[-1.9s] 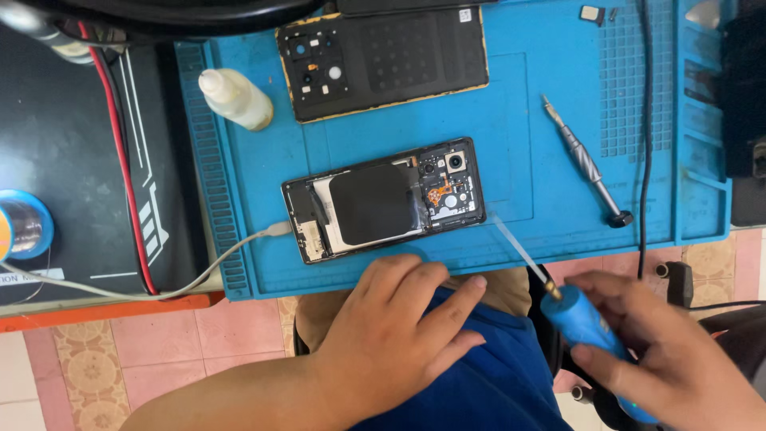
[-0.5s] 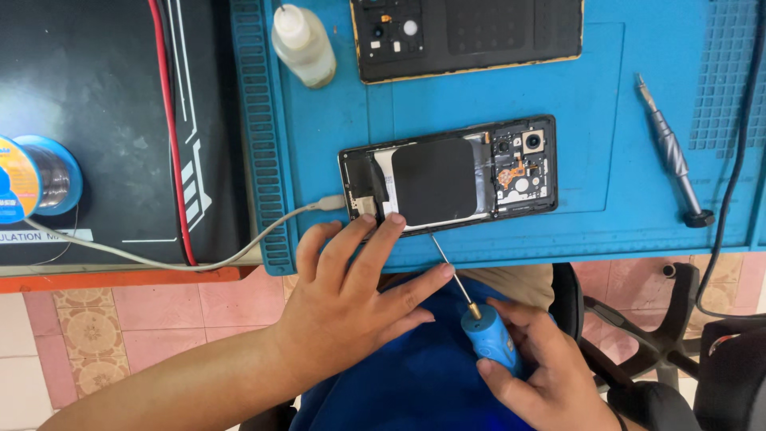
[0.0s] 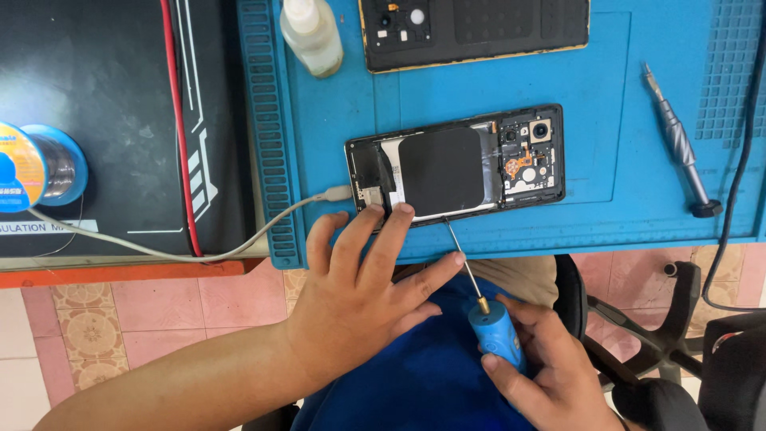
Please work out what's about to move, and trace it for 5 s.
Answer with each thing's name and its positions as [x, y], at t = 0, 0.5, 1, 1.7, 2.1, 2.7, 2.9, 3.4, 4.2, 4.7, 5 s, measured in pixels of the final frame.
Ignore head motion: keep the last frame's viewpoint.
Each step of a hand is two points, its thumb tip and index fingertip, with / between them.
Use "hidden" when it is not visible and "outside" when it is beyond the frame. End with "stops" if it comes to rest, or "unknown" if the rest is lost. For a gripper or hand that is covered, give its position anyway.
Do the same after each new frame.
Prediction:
blue rotary glue-removal tool with metal rod: [494, 330] [494, 327] [536, 327] [637, 247] [600, 223] [614, 210] [613, 211] [611, 211] [608, 207] stops
opened smartphone with exposed internals: [455, 168] [456, 164] [455, 163] [453, 164] [452, 164] [463, 163] [464, 163] [464, 163] stops
left hand: [432, 313]/[461, 259] [439, 304]/[465, 251] [439, 314]/[468, 255] [452, 274]/[440, 246] [468, 253]/[413, 200] [496, 223]/[428, 171] [496, 220]/[431, 173] [498, 223]/[433, 174] [501, 220]/[434, 173] stops
right hand: [492, 363]/[501, 306] [489, 356]/[499, 300] [525, 361]/[538, 289] [624, 267]/[635, 211] [594, 255]/[591, 195] [618, 223]/[604, 175] [618, 229]/[602, 178] [620, 232]/[598, 179] [612, 229]/[595, 173] [610, 231]/[593, 173] [614, 236]/[593, 175]

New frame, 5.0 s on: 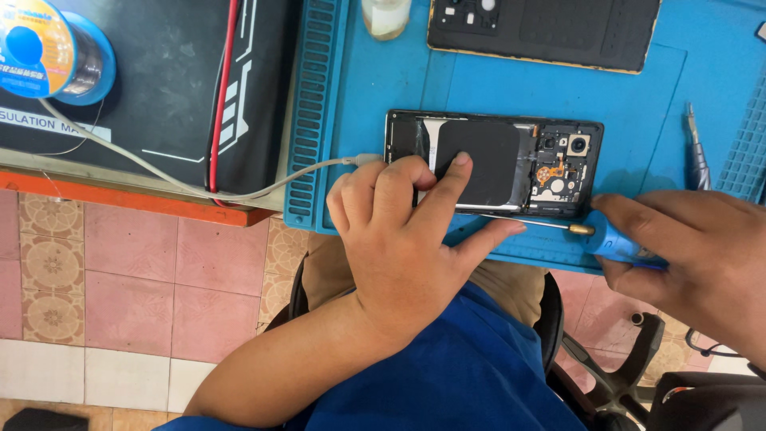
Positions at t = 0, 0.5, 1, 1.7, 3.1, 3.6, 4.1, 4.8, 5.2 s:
blue rotary glue-removal tool with metal rod: [613, 238] [607, 239] [620, 239] [602, 240] [647, 245] [648, 245] [645, 245] [632, 244] [623, 244]
left hand: [516, 225]/[463, 166] [516, 227]/[461, 166] [519, 231]/[457, 165] [501, 232]/[456, 171] [520, 227]/[473, 177] [524, 223]/[472, 177] [523, 224]/[471, 178] [526, 223]/[473, 174] [530, 227]/[473, 174]
right hand: [609, 269]/[603, 206] [606, 268]/[599, 206] [616, 258]/[613, 207] [595, 266]/[592, 206] [649, 256]/[645, 207] [652, 259]/[647, 209] [651, 261]/[641, 211] [637, 261]/[627, 208] [630, 263]/[621, 209]

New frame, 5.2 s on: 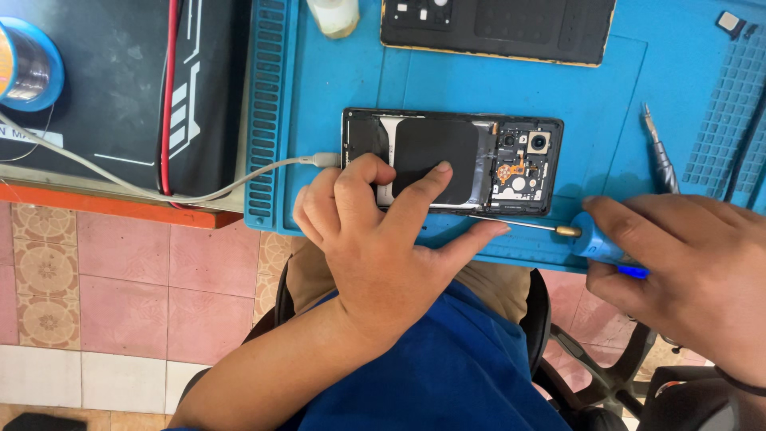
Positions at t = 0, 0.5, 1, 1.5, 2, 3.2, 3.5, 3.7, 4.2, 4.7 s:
blue rotary glue-removal tool with metal rod: [598, 239] [599, 242] [631, 244] [660, 252] [644, 253] [628, 244] [613, 253] [625, 255] [553, 372] [505, 375]
left hand: [500, 224]/[440, 172] [505, 226]/[439, 172] [480, 230]/[460, 183] [482, 247]/[479, 206] [448, 250]/[423, 249] [504, 222]/[457, 178] [508, 219]/[456, 174] [514, 243]/[455, 179] [447, 363]/[455, 340] [405, 374]/[405, 360]
right hand: [606, 258]/[595, 204] [613, 261]/[599, 211] [629, 263]/[625, 208] [639, 268]/[656, 208] [638, 273]/[641, 214] [630, 262]/[625, 211] [621, 269]/[612, 221] [633, 267]/[620, 217] [540, 402]/[518, 340] [489, 398]/[481, 367]

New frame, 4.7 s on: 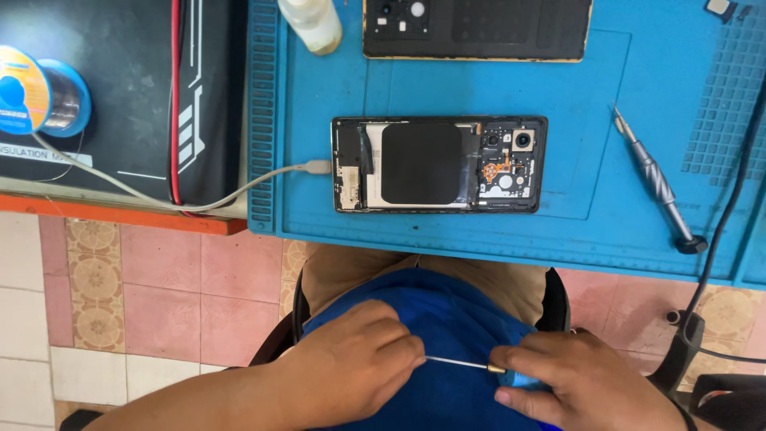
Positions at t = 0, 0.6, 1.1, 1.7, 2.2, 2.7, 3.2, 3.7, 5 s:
blue rotary glue-removal tool with metal rod: [519, 377] [537, 365] [523, 368] [502, 368] [525, 368] [549, 384] [597, 359] [631, 200] [621, 231]
silver precision screwdriver: [655, 178] [655, 178] [655, 178] [655, 178] [655, 178] [655, 178] [655, 178] [648, 161] [765, 155]
opened smartphone with exposed internals: [438, 165] [438, 165] [438, 165] [438, 165] [438, 165] [438, 165] [438, 165] [435, 163] [408, 149]
left hand: [413, 374]/[412, 359] [395, 274]/[383, 265] [416, 251]/[416, 221] [461, 168]/[449, 151] [445, 118]/[424, 98] [463, 180]/[451, 150] [450, 354]/[447, 306] [419, 238]/[410, 189] [396, 211]/[445, 45]
right hand: [503, 400]/[495, 369] [522, 386]/[516, 355] [505, 391]/[491, 351] [484, 383]/[479, 355] [509, 379]/[506, 351] [541, 395]/[523, 339] [567, 392]/[575, 323] [613, 208]/[669, 180] [601, 263]/[611, 194]

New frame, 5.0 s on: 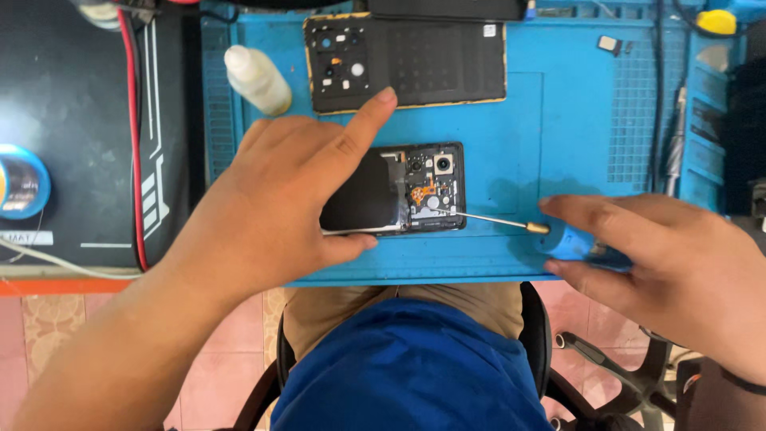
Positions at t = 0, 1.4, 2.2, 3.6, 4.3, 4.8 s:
blue rotary glue-removal tool with metal rod: [570, 239] [568, 241] [561, 240] [586, 235] stops
left hand: [364, 247]/[384, 99] [443, 236]/[378, 146] [445, 238]/[378, 147] [472, 233]/[404, 156] [472, 235]/[408, 170] [471, 233]/[409, 173]
right hand: [559, 271]/[555, 207] [575, 261]/[552, 203] [567, 261]/[546, 206] [591, 252]/[568, 202] [595, 267]/[568, 200] [592, 262]/[567, 198]

